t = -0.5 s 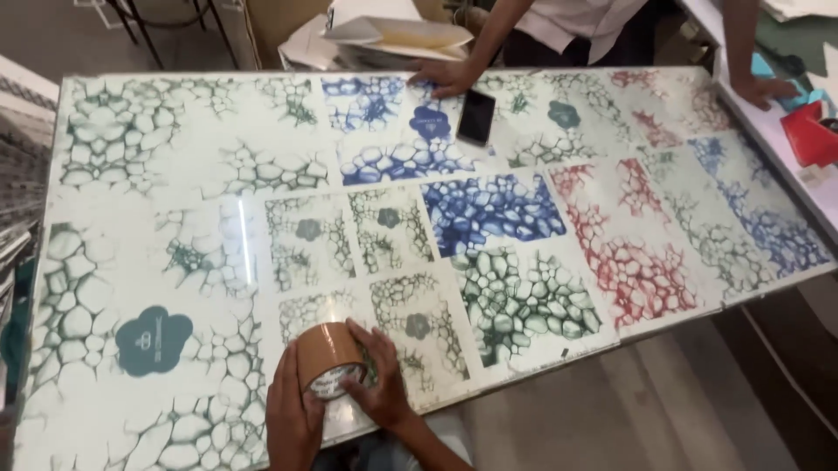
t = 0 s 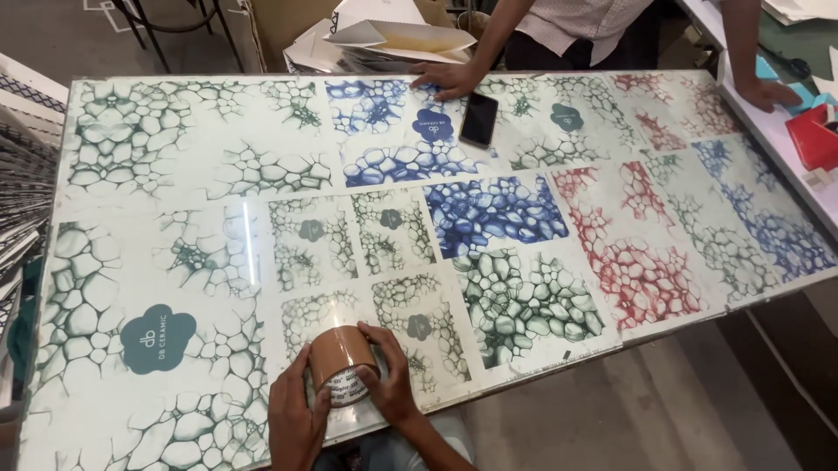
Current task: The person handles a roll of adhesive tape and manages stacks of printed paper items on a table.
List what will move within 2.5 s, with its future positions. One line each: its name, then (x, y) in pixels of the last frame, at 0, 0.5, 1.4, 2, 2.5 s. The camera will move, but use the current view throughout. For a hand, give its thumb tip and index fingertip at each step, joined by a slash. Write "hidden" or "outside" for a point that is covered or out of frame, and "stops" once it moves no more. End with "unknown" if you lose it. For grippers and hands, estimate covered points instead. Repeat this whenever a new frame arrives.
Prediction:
left hand: (329, 384)/(303, 347) (321, 388)/(305, 349) (334, 393)/(309, 346) (338, 382)/(311, 346) (352, 389)/(311, 344)
right hand: (356, 367)/(361, 325) (348, 373)/(357, 332) (343, 383)/(358, 331) stops

